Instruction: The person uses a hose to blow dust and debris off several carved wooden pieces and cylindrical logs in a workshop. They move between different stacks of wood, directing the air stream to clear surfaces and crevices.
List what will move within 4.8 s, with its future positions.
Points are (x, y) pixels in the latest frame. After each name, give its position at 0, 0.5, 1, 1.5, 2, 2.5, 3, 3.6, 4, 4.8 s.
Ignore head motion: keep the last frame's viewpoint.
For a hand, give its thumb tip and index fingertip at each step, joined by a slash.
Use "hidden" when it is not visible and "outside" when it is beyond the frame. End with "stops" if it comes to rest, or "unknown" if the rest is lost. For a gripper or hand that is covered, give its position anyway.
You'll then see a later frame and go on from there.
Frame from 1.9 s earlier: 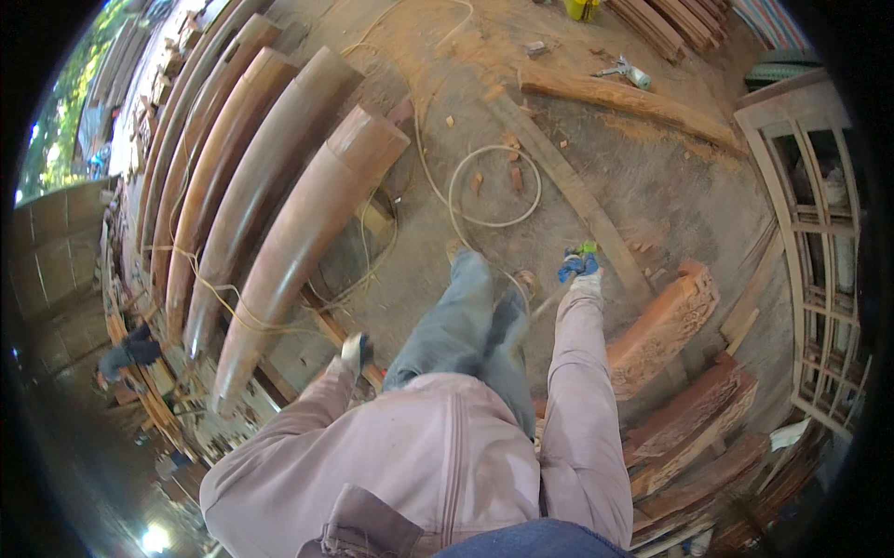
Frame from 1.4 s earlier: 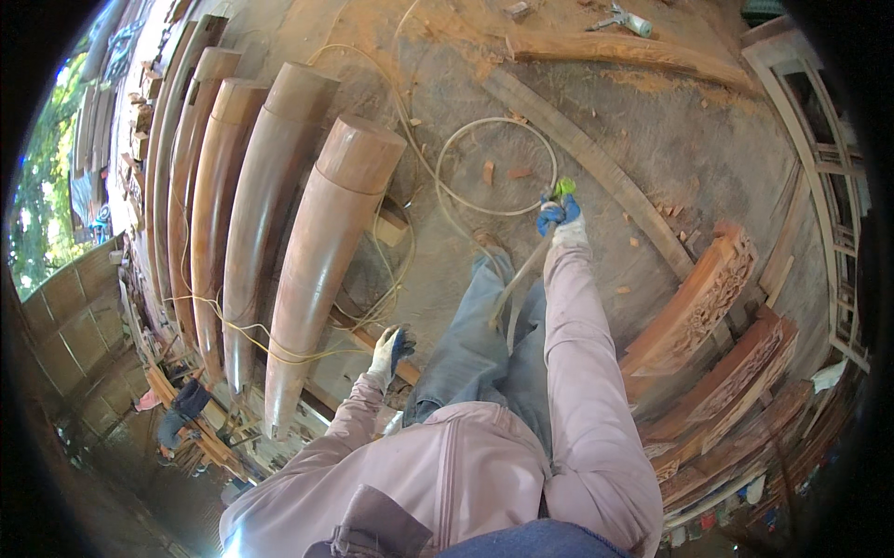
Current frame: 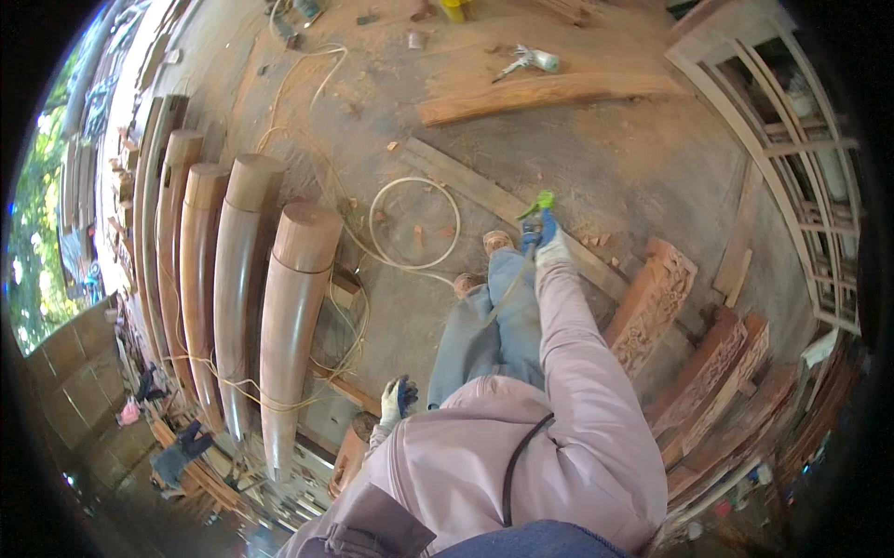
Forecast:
green air blow gun: (541, 206) (671, 325) (675, 379) (770, 239) (703, 241) (741, 133) (710, 126) (641, 81) (624, 52) (532, 30)
long translucent air hose: (416, 268) (448, 281) (504, 291) (615, 294) (600, 270) (600, 247) (568, 210) (525, 211) (522, 183) (545, 199)
left hand: (402, 381)/(407, 377) (379, 292)/(381, 288) (419, 323)/(421, 324) (640, 247)/(637, 233) (538, 356)/(532, 355) (587, 312)/(577, 302) (558, 369)/(552, 362) (571, 265)/(564, 260) (639, 340)/(637, 338) (662, 332)/(660, 330)
right hand: (551, 202)/(532, 215) (680, 322)/(668, 324) (690, 363)/(684, 370) (771, 242)/(763, 247) (708, 232)/(699, 242) (740, 126)/(735, 137) (714, 118)/(710, 127) (638, 70)/(637, 82) (617, 43)/(614, 55) (538, 39)/(536, 52)

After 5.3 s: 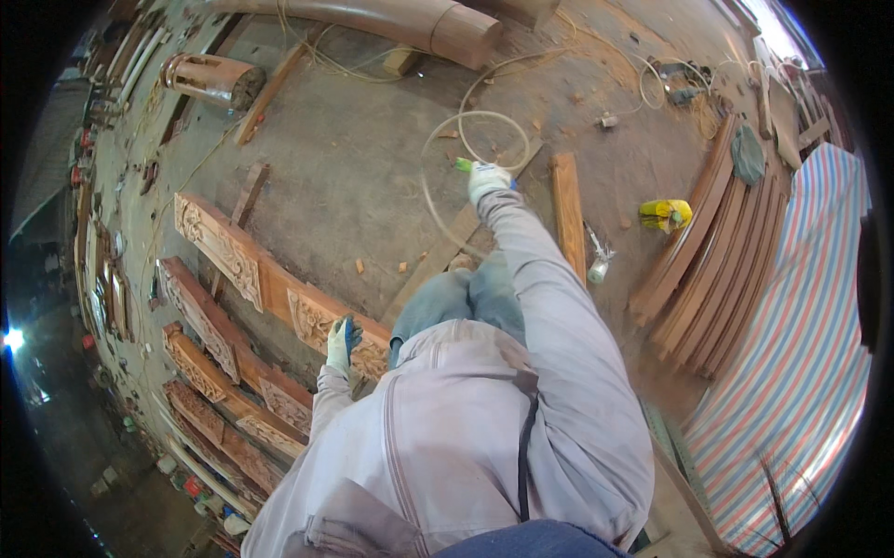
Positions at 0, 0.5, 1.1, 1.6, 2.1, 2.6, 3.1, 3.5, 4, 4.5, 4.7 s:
green air blow gun: (467, 166) (482, 106) (430, 48) (486, 1) (567, 40) outside outside outside outside (673, 48) (627, 81)
long translucent air hose: (429, 195) (561, 116) (531, 86) (549, 64) (540, 45) (603, 71) (604, 62) (589, 55) (565, 15) (554, 30) (532, 41)
left hand: (347, 321)/(351, 317) (373, 359)/(378, 357) (357, 277)/(360, 276) (285, 201)/(291, 203) (316, 136)/(316, 139) (345, 101)/(341, 107) (351, 116)/(348, 122) (349, 78)/(346, 84) (352, 103)/(350, 106) (358, 69)/(358, 71) (351, 80)/(352, 81)
right hand: (478, 169)/(481, 173) (493, 106)/(498, 112) (440, 45)/(445, 53) (491, 4)/(495, 10) (572, 42)/(571, 51) outside/(561, 3) outside outside outside (660, 43)/(657, 45) (622, 75)/(613, 74)

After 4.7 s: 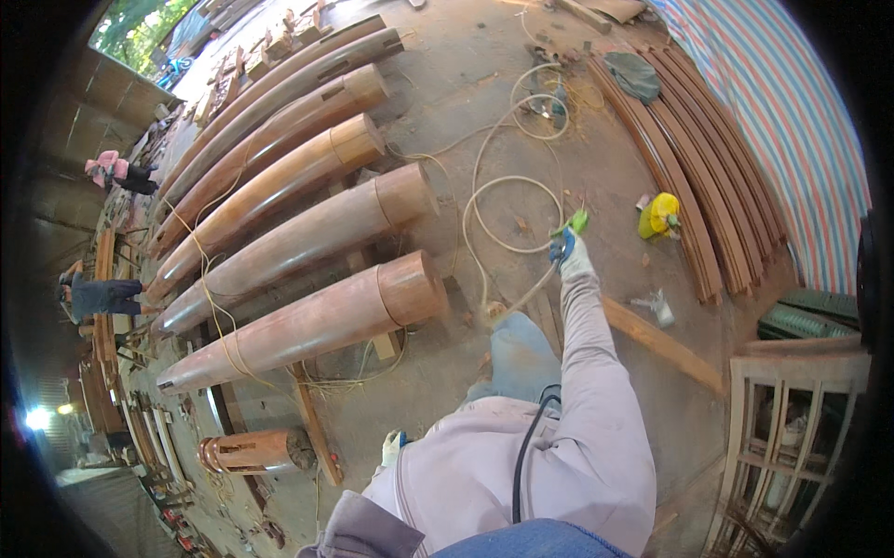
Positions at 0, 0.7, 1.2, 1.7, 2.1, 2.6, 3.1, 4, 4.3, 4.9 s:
green air blow gun: (576, 223) (600, 202) (607, 155) (613, 114) (604, 88) (589, 71) (594, 42) (498, 1) (453, 6) outside
long translucent air hose: (483, 279) (493, 271) (510, 185) (514, 113) (517, 78) (510, 65) (530, 41) (479, 22) (427, 22) (446, 4)
left hand: (401, 431)/(400, 427) (461, 295)/(447, 277) (504, 181)/(496, 182) (474, 104)/(470, 102) (480, 63)/(478, 63) (477, 56)/(475, 60) (501, 30)/(497, 34) (471, 34)/(464, 40) (414, 32)/(411, 35) (435, 17)/(433, 22)
right hand: (567, 222)/(561, 230) (602, 198)/(589, 205) (607, 153)/(596, 156) (615, 113)/(602, 111) (609, 89)/(601, 87) (592, 72)/(581, 70) (597, 44)/(592, 44) (497, 0)/(491, 2) (454, 5)/(448, 5) outside

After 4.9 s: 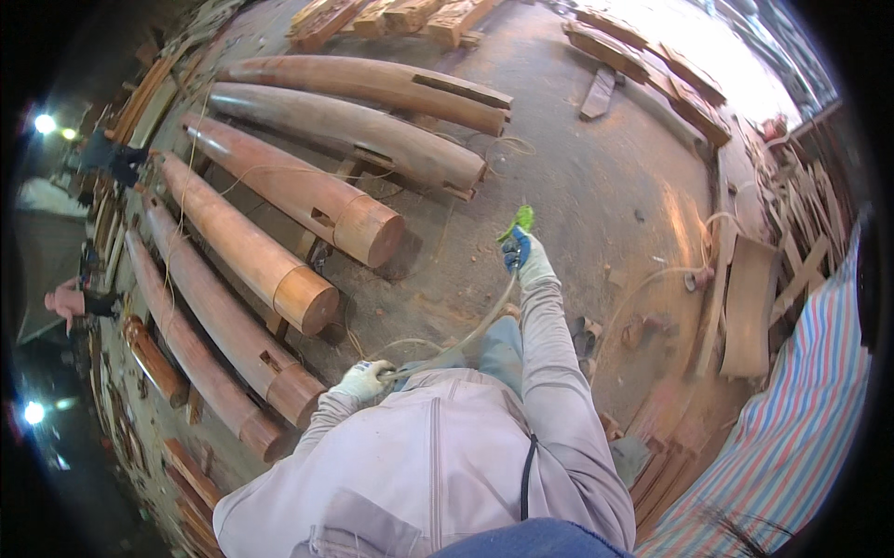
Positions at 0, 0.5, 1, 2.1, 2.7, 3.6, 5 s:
green air blow gun: (521, 220) (459, 151) (372, 151) (443, 66) (552, 111) (677, 181) (669, 245)
long translucent air hose: (454, 349) (464, 303) (444, 224) (456, 182) (478, 221) (570, 208) (569, 235)
left hand: (390, 379)/(392, 370) (427, 344)/(419, 330) (418, 221)/(414, 215) (430, 219)/(424, 213) (417, 226)/(415, 223) (510, 196)/(507, 191) (495, 232)/(496, 220)
right hand: (517, 227)/(511, 234) (462, 165)/(466, 165) (385, 148)/(391, 152) (450, 70)/(454, 72) (555, 111)/(559, 121) (675, 177)/(668, 181) (666, 238)/(659, 239)

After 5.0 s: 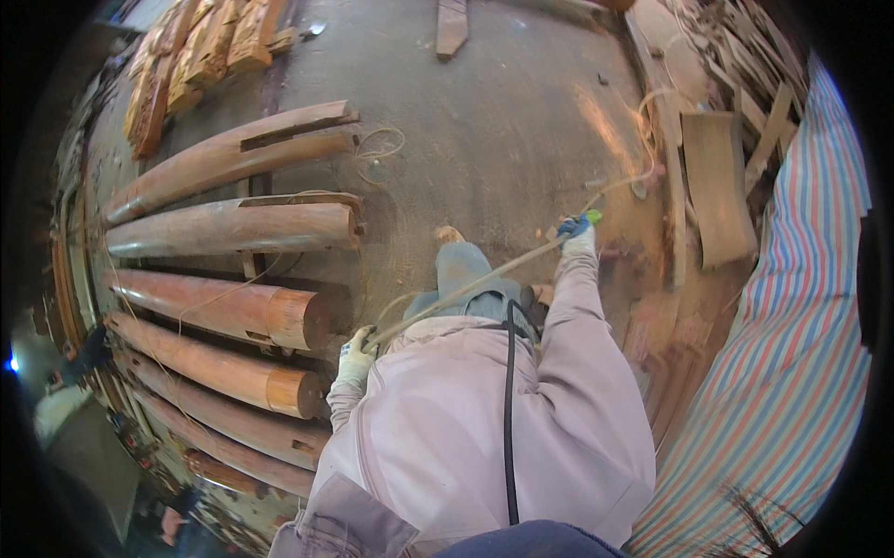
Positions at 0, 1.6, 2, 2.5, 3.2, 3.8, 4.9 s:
green air blow gun: (590, 218) (590, 99) (575, 54) outside (400, 21) (347, 493) (387, 500)
long translucent air hose: (454, 294) (483, 264) (485, 245) (462, 240) (493, 229) (432, 380) (438, 377)
left hand: (376, 347)/(372, 329) (410, 351)/(395, 331) (402, 326)/(394, 303) (404, 303)/(387, 280) (411, 304)/(398, 287) (333, 436)/(332, 424) (420, 455)/(410, 456)
right hand: (584, 209)/(575, 216) (571, 94)/(570, 105) (565, 57)/(563, 67) (414, 15)/(420, 21) (409, 37)/(410, 37) (365, 409)/(352, 404) (362, 465)/(368, 467)

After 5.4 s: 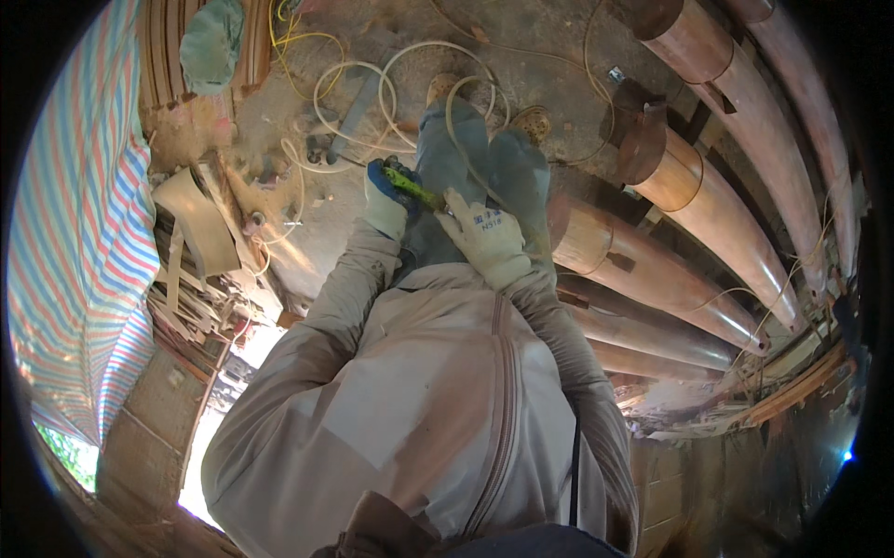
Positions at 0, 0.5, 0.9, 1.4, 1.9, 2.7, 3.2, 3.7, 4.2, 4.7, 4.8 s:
green air blow gun: (409, 187) (327, 157) (220, 184) outside (425, 60) hidden hidden hidden hidden hidden hidden
long translucent air hose: (454, 126) (383, 96) (323, 109) (460, 110) (474, 135) (459, 106) (466, 28) stops
curled gray sandpaper strip: (324, 151) (324, 151) (324, 151) (324, 151) (324, 151) (324, 151) (324, 151) (324, 151) (324, 151) (310, 156) (305, 183)
left hand: (383, 160)/(391, 170) (338, 117)/(348, 124) (372, 58)/(393, 59) (367, 285)/(373, 274) (479, 298)/(482, 294) (521, 291)/(524, 292) (487, 276)/(486, 269) (430, 274)/(434, 268) (306, 192)/(304, 198) (307, 190)/(302, 187) (300, 219)/(295, 214)
right hand: (448, 220)/(456, 195) (385, 192)/(398, 177) (429, 147)/(431, 117) outside (489, 35)/(509, 38) unknown

